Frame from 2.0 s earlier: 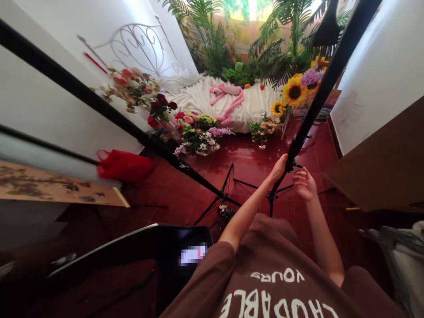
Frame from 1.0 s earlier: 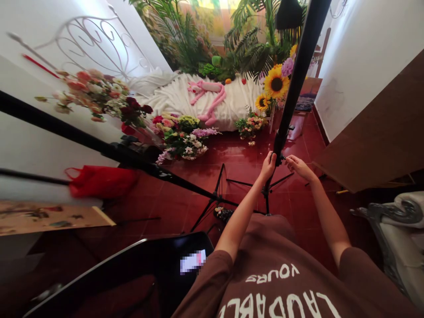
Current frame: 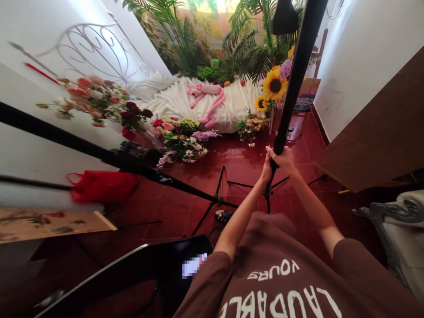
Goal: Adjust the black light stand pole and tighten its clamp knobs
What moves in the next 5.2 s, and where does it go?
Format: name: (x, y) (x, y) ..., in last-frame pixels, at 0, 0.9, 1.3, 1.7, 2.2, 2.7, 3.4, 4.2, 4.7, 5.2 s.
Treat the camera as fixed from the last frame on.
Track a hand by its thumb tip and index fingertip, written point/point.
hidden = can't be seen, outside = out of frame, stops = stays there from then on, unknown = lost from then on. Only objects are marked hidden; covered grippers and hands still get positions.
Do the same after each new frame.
black light stand: (285, 121) (288, 116) (286, 122) (285, 125) (284, 125) (284, 126) (268, 163) stops
black light stand: (136, 167) (136, 167) (136, 167) (136, 167) (136, 167) (136, 167) (136, 167) (136, 167) (111, 147) (116, 147)
left hand: (268, 151)/(276, 151) (280, 143)/(282, 152) (280, 144)/(282, 154) (280, 144)/(283, 154) (279, 145)/(282, 155) (279, 145)/(282, 154) (239, 168)/(243, 170) (110, 171)/(130, 163) (109, 171)/(148, 170) (110, 170)/(145, 171)
right hand: (267, 149)/(273, 153) (267, 116)/(273, 124) (275, 144)/(282, 136) (286, 163)/(288, 160) (287, 155)/(287, 155) unknown

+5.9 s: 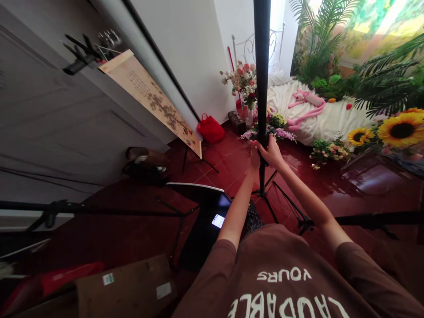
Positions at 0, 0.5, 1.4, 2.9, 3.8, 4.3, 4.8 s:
black light stand: (374, 221) (374, 221) (374, 221) (374, 221) outside outside outside
black light stand: (262, 122) (263, 117) (262, 125) (262, 137) stops
right hand: (254, 142)/(261, 136) (252, 124)/(257, 125) (264, 158)/(270, 158) (298, 201)/(302, 200) (392, 237)/(402, 248) (399, 232)/(397, 243) (398, 237)/(388, 239)

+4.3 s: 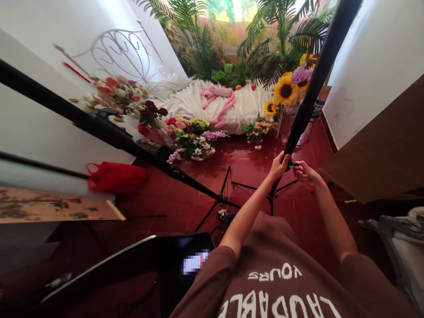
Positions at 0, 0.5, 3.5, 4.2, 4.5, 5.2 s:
black light stand: (298, 128) (297, 128) (295, 132) (302, 133) (285, 161) (285, 161)
black light stand: (142, 154) (142, 154) (142, 154) (142, 154) (142, 154) (132, 137)
right hand: (296, 162)/(300, 169) (295, 165)/(296, 170) (296, 164)/(299, 160) (298, 160)/(301, 163) (278, 175)/(280, 179) (174, 170)/(185, 180)

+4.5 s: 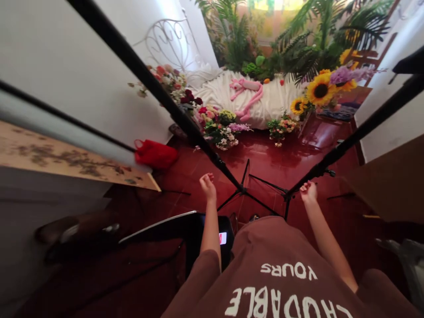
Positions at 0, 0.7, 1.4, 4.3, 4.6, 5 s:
black light stand: (201, 141) (195, 127) (195, 128) (201, 140) stops
left hand: (206, 175)/(210, 174) (200, 150)/(212, 151) (204, 150)/(213, 151) (211, 167)/(217, 162) (250, 181)/(252, 182) (307, 170)/(308, 166)
right hand: (308, 177)/(310, 182) (221, 160)/(229, 170) (203, 152)/(206, 143) (261, 175)/(262, 171) (295, 185)/(298, 183) (332, 176)/(326, 180)

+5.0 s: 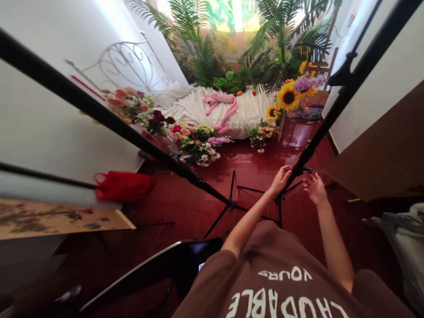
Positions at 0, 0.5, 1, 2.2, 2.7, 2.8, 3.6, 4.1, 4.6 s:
black light stand: (315, 140) (316, 136) (315, 136) (325, 126) (320, 133) (320, 134) (318, 136) (316, 139) (291, 174)
left hand: (290, 172)/(290, 167) (303, 169)/(301, 162) (303, 169)/(301, 162) (310, 158)/(307, 161) (309, 159)/(307, 163) (309, 159)/(307, 163) (308, 160)/(306, 164) (303, 167)/(302, 165) (223, 197)/(228, 201)
right hand: (311, 173)/(308, 177) (309, 173)/(313, 170) (317, 170)/(313, 169) (308, 125)/(309, 137) (312, 169)/(310, 166) (312, 170)/(310, 166) (310, 164)/(309, 164) (309, 167)/(309, 166) (294, 195)/(293, 193)

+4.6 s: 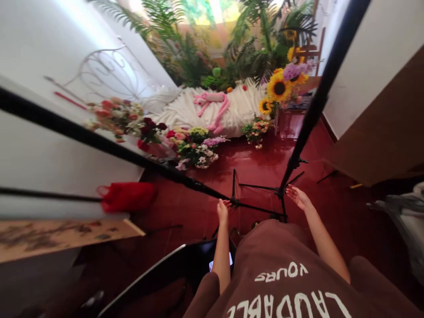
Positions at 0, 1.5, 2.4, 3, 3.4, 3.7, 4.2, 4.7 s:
black light stand: (162, 170) (149, 164) (142, 165) (144, 163) (154, 166) stops
left hand: (221, 197)/(227, 201) (188, 180)/(187, 175) (148, 165)/(155, 160) (144, 165)/(153, 160) (166, 174)/(168, 169) (169, 176)/(168, 169) (229, 198)/(228, 194) (283, 169)/(283, 163)
right hand: (292, 188)/(290, 186) (195, 186)/(201, 182) (193, 199)/(193, 186) (192, 188)/(200, 194) (188, 186)/(200, 197) (190, 186)/(200, 198) (255, 191)/(253, 194) (306, 164)/(299, 171)

